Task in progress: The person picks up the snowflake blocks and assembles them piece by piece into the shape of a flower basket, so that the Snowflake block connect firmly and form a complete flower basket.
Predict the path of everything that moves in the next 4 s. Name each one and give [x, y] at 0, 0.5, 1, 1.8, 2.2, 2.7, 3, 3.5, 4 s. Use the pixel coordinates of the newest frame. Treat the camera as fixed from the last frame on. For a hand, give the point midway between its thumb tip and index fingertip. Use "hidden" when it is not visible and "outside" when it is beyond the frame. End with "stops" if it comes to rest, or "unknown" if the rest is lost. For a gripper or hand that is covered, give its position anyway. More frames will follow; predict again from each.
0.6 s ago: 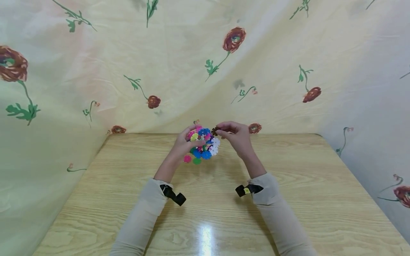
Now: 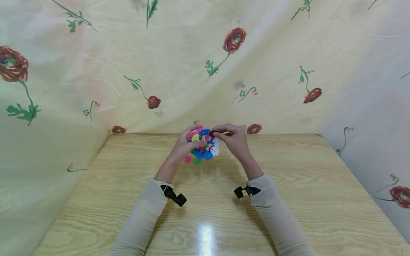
multicolored snowflake block basket: [203, 144] [203, 145] [204, 144] [212, 139] [220, 142] [237, 147] [243, 151] [246, 153] [247, 155]
brown snowflake block: [213, 133] [212, 134] [212, 133] [218, 128] [227, 131] [242, 136] [248, 142] [251, 145] [251, 146]
left hand: [210, 132] [210, 134] [211, 133] [210, 125] [224, 136] [241, 141] [247, 146] [250, 149] [251, 151]
right hand: [220, 131] [221, 133] [219, 132] [224, 136] [233, 138] [249, 142] [254, 147] [257, 150] [258, 151]

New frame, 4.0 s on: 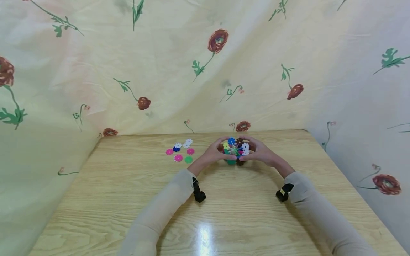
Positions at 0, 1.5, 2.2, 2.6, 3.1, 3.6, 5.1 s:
pink snowflake block: [178, 158] [178, 158] [178, 158] [178, 158] [175, 157] [183, 152] [189, 139]
green snowflake block: [188, 159] [188, 159] [188, 159] [187, 160] [191, 162] [195, 153] [195, 138]
left hand: [240, 146] [204, 147] [183, 157] [185, 158] [182, 159] [191, 152] [198, 137]
right hand: [246, 146] [222, 140] [195, 157] [193, 160] [197, 163] [202, 153] [203, 137]

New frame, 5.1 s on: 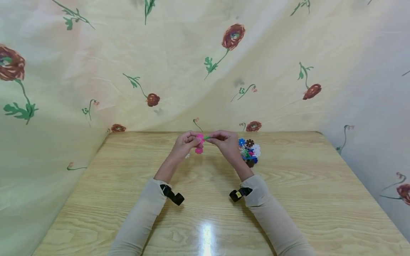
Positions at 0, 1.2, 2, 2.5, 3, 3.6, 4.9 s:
pink snowflake block: [199, 139] [187, 134] [191, 140] [193, 141] [195, 144] [194, 143] [194, 147]
green snowflake block: [206, 138] hidden [197, 134] [199, 136] [200, 139] [201, 139] hidden
pink snowflake block: [199, 150] [198, 150] [206, 143] [208, 134] [207, 136] [206, 138] [204, 138]
left hand: [208, 137] [195, 133] [199, 139] [202, 140] [205, 140] [206, 138] [209, 137]
right hand: [214, 137] [204, 152] [213, 141] [216, 131] [214, 132] [213, 134] [211, 134]

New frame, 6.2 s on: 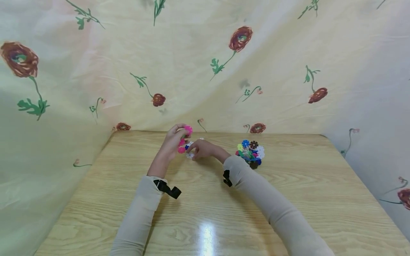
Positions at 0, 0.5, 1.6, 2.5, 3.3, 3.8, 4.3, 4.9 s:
pink snowflake block: [182, 143] [185, 144] [190, 146] [190, 147] [190, 148] [193, 150] stops
pink snowflake block: [188, 130] [191, 131] [194, 134] [196, 135] [195, 136] [199, 137] stops
white snowflake block: [190, 155] [198, 158] [204, 134] stops
left hand: [194, 129] [197, 130] [203, 132] [205, 134] [202, 133] [206, 136] stops
right hand: [196, 156] [205, 159] [212, 134] stops

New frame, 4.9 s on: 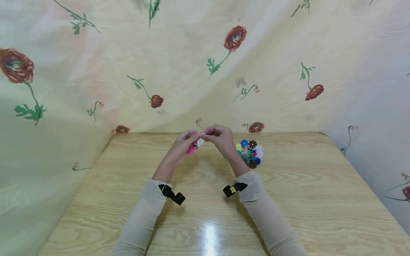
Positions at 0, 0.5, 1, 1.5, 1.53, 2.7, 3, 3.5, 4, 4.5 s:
pink snowflake block: [191, 149] [179, 144] [178, 146] [180, 146] [180, 146] [182, 147] stops
pink snowflake block: [197, 138] [182, 129] [184, 132] [186, 132] [186, 132] [188, 136] [189, 137] [190, 137] [189, 133] [189, 133]
white snowflake block: [202, 134] [189, 128] [190, 130] [191, 130] [191, 130] [195, 132] [197, 132] [197, 132] [197, 133] hidden
white snowflake block: [199, 144] [199, 144] [196, 145] [200, 147] [200, 147] [205, 132] [204, 131] stops
left hand: [205, 133] [193, 127] [194, 128] [196, 128] [196, 128] [199, 130] [200, 130] [201, 130] stops
right hand: [209, 133] [205, 143] [203, 146] [207, 149] [207, 149] [212, 132] stops

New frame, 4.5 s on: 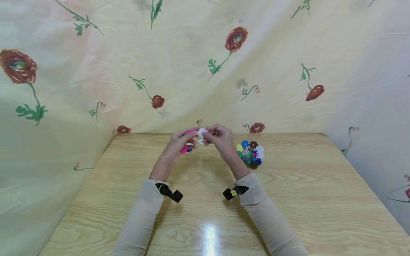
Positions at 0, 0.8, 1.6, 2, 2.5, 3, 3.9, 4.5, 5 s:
pink snowflake block: [184, 149] [177, 148] [175, 148] [175, 148] [177, 149] [179, 151] [181, 152] stops
pink snowflake block: [190, 133] [182, 137] [179, 137] [179, 138] [181, 138] [182, 139] [185, 141] stops
white snowflake block: [202, 132] [191, 127] [187, 126] [188, 128] [189, 128] [190, 129] [193, 131] stops
white snowflake block: [201, 142] [201, 142] [201, 142] [201, 142] [201, 147] [200, 146] [202, 132] stops
left hand: [204, 129] [195, 126] [191, 126] [192, 127] [194, 126] [196, 127] [198, 128] stops
right hand: [210, 131] [206, 130] [208, 140] [206, 142] [207, 147] [207, 144] [209, 132] stops

